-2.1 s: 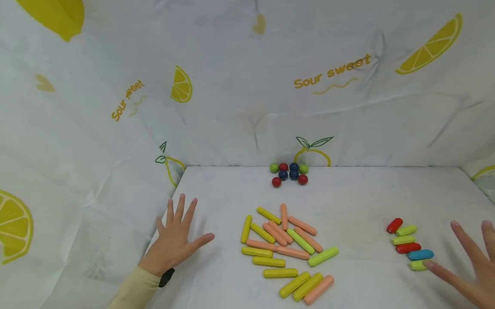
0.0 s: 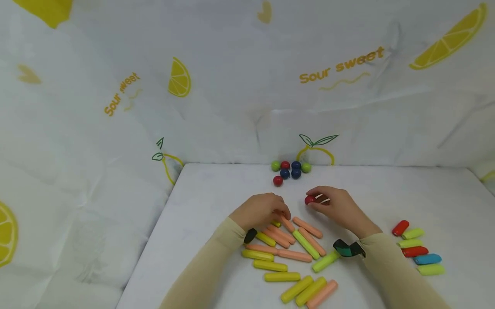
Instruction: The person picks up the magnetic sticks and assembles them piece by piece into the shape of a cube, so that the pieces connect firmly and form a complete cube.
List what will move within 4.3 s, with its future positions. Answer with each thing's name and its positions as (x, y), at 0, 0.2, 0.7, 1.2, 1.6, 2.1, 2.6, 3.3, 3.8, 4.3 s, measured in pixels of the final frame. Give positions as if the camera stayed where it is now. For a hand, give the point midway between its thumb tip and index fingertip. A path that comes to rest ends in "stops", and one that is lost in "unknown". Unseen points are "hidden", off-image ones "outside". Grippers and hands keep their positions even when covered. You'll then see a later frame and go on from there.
red magnetic ball: (310, 201) (314, 204) (311, 209) (315, 208) (332, 205) (344, 203) (344, 204) (348, 207) (344, 222) (343, 222)
red magnetic ball: (278, 180) (278, 180) (278, 180) (278, 180) (278, 180) (274, 175) (290, 187) (308, 190) (322, 187) (324, 186)
peach magnetic stick: (286, 223) (288, 224) (291, 206) (299, 204) (315, 202) (320, 198) (321, 200) (326, 202) (332, 202) (333, 202)
left hand: (291, 220) (292, 220) (296, 206) (302, 204) (313, 198) (287, 179) (296, 187) (316, 190) (317, 216) (312, 220)
right hand: (315, 201) (318, 206) (316, 210) (315, 208) (326, 207) (337, 206) (338, 207) (343, 211) stops

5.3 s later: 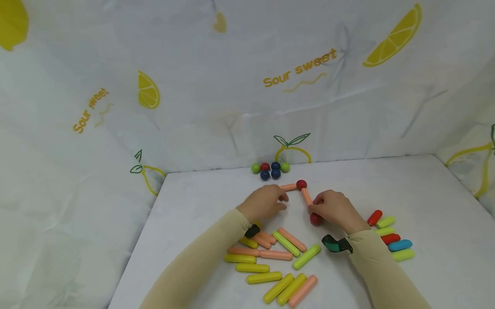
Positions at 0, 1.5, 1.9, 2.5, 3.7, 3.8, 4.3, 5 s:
green magnetic ball: (285, 167) (285, 167) (285, 167) (283, 168) (271, 207) (276, 208) (290, 202) (295, 199)
green magnetic ball: (256, 168) (256, 168) (256, 168) (256, 168) (256, 168) (256, 168) (255, 169) (250, 177)
peach magnetic stick: (308, 200) (305, 202) (298, 204) stops
peach magnetic stick: (292, 239) (293, 222) stops
peach magnetic stick: (266, 236) (266, 236) (266, 236) (268, 236) (258, 207) (264, 209) (273, 202) (276, 201)
right hand: (319, 210) (317, 210) (308, 189) (289, 168) (272, 208) (272, 209) (280, 206) (284, 202)

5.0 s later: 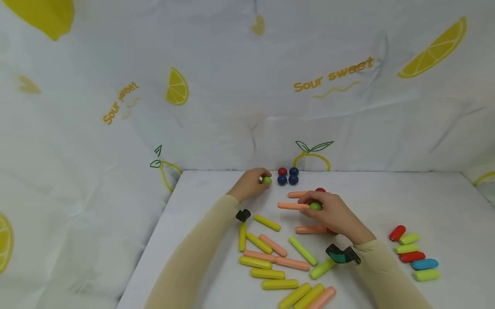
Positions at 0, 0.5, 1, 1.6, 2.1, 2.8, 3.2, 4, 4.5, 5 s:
green magnetic ball: (316, 206) (314, 207) (311, 191) (284, 188) stops
green magnetic ball: (267, 180) (271, 203) (278, 213) (285, 221) (285, 223) (285, 221) (287, 224) stops
left hand: (277, 183) (280, 204) (290, 215) (297, 216) (299, 224) (295, 222) (294, 226) (276, 223) (294, 247) (310, 254)
right hand: (305, 208) (302, 208) (310, 192) (290, 190) (296, 191) (302, 196) (313, 230) (329, 225) (413, 232) (421, 238)

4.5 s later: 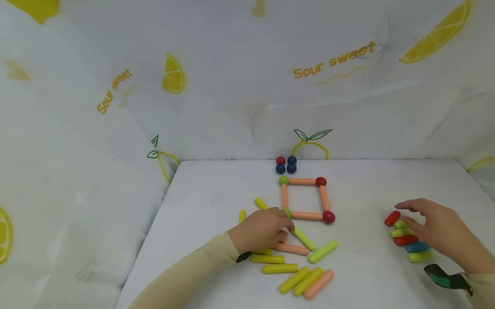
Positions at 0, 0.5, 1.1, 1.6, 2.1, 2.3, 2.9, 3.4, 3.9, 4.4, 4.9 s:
long lime-green magnetic stick: (302, 238) (304, 242) (289, 219) (283, 214) (284, 213) (290, 209) (305, 194) (303, 197) (302, 198) (301, 199) (297, 203)
short lime-green magnetic stick: (402, 223) (405, 222) (385, 209) (312, 203) (306, 205) (308, 197) (317, 182) (315, 186) (312, 188) stops
left hand: (294, 234) (309, 241) (295, 222) (288, 218) (290, 216) (296, 213) (310, 199) (308, 201) (307, 202) (302, 201) (284, 212)
right hand: (409, 218) (416, 224) (396, 213) (323, 206) (316, 207) (319, 196) (325, 179) (323, 184) (321, 186) (325, 182) (327, 184)

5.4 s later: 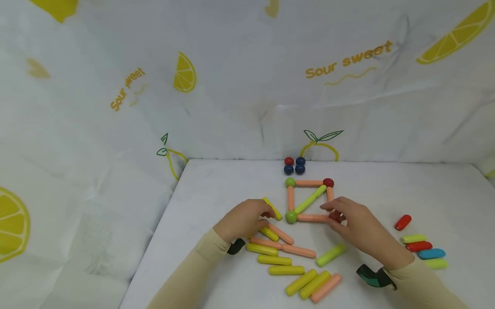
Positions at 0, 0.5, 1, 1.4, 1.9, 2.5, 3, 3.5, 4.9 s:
peach magnetic stick: (281, 234) (282, 235) (275, 237) (269, 243) (270, 232) (287, 175) (289, 171) stops
peach magnetic stick: (299, 251) (297, 251) (297, 251) (297, 250) (304, 238) (329, 177) (329, 172) stops
left hand: (278, 221) (285, 231) (273, 238) (267, 241) (272, 234) (296, 180) (298, 174) (299, 176) (271, 244)
right hand: (329, 218) (305, 256) (307, 259) (305, 257) (310, 240) (333, 183) (334, 175) (335, 176) (340, 299)

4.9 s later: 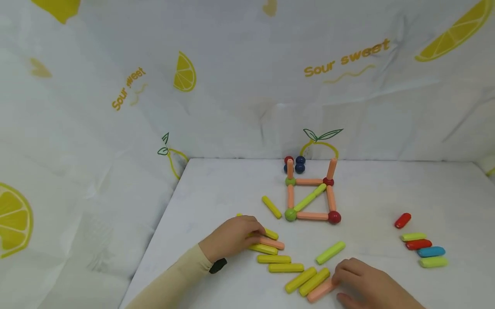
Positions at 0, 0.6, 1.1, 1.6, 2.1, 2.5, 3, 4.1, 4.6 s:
peach magnetic stick: (270, 242) (270, 243) (279, 228) (276, 212) (291, 197) (292, 201) stops
peach magnetic stick: (323, 289) (321, 293) (324, 251) (325, 217) (338, 203) (339, 203) (337, 206) stops
left hand: (271, 242) (273, 244) (282, 232) (282, 218) (298, 204) (300, 207) (299, 209) (300, 214) (294, 209)
right hand: (339, 296) (331, 300) (329, 257) (331, 222) (342, 208) (344, 208) (342, 210) (342, 213) (341, 217)

